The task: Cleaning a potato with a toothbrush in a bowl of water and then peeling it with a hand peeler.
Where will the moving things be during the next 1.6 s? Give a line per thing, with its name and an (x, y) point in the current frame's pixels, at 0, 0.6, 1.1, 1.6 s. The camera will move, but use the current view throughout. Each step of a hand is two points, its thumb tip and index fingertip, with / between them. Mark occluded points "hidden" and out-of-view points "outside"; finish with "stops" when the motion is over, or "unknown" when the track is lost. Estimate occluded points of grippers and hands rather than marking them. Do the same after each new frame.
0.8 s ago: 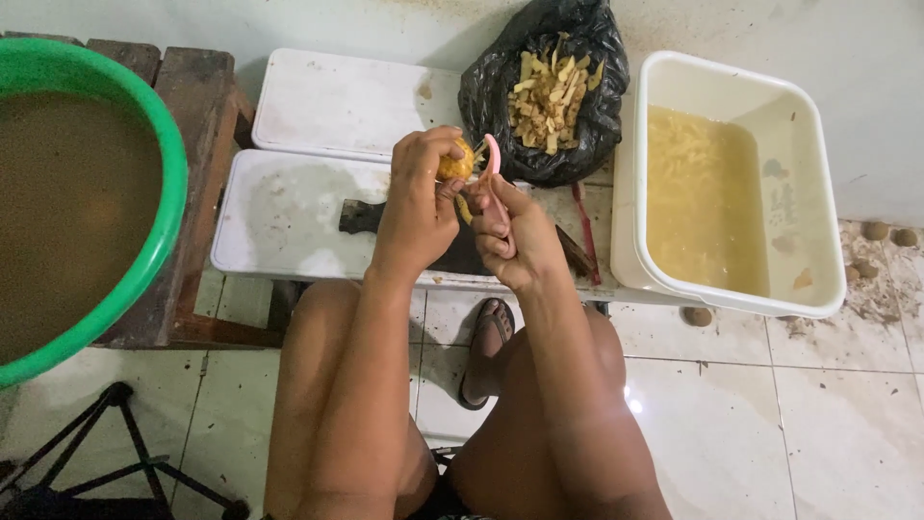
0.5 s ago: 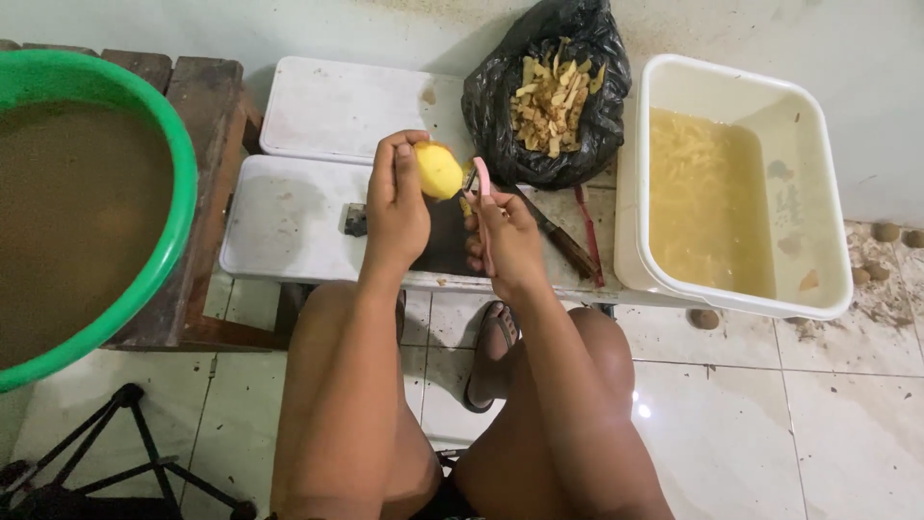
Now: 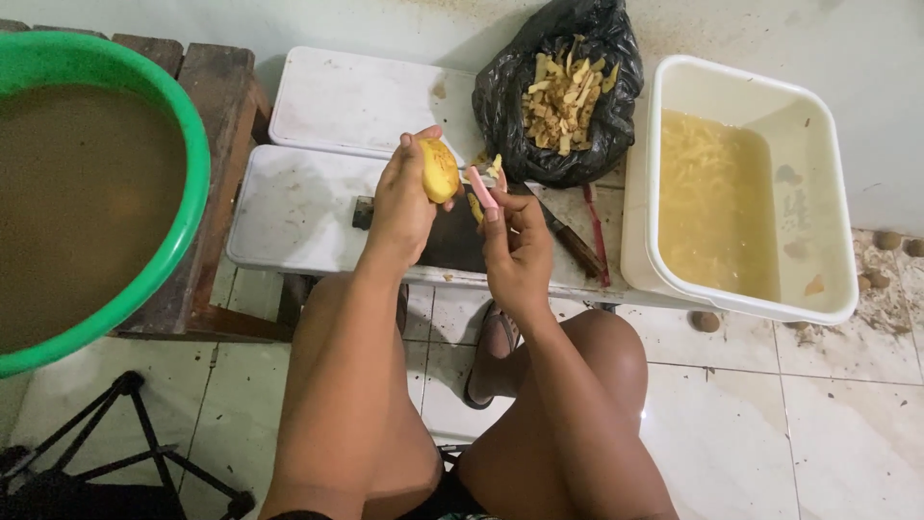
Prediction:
partly peeled potato: (437, 169) (400, 162) (408, 167) (427, 163)
pink hand peeler: (489, 207) (496, 211) (473, 238) (485, 209)
left hand: (409, 136)/(442, 134) (434, 174)/(418, 155) (396, 134)/(412, 145) (399, 130)/(450, 165)
right hand: (498, 211)/(494, 195) (502, 212)/(494, 203) (481, 224)/(469, 230) (486, 213)/(491, 201)

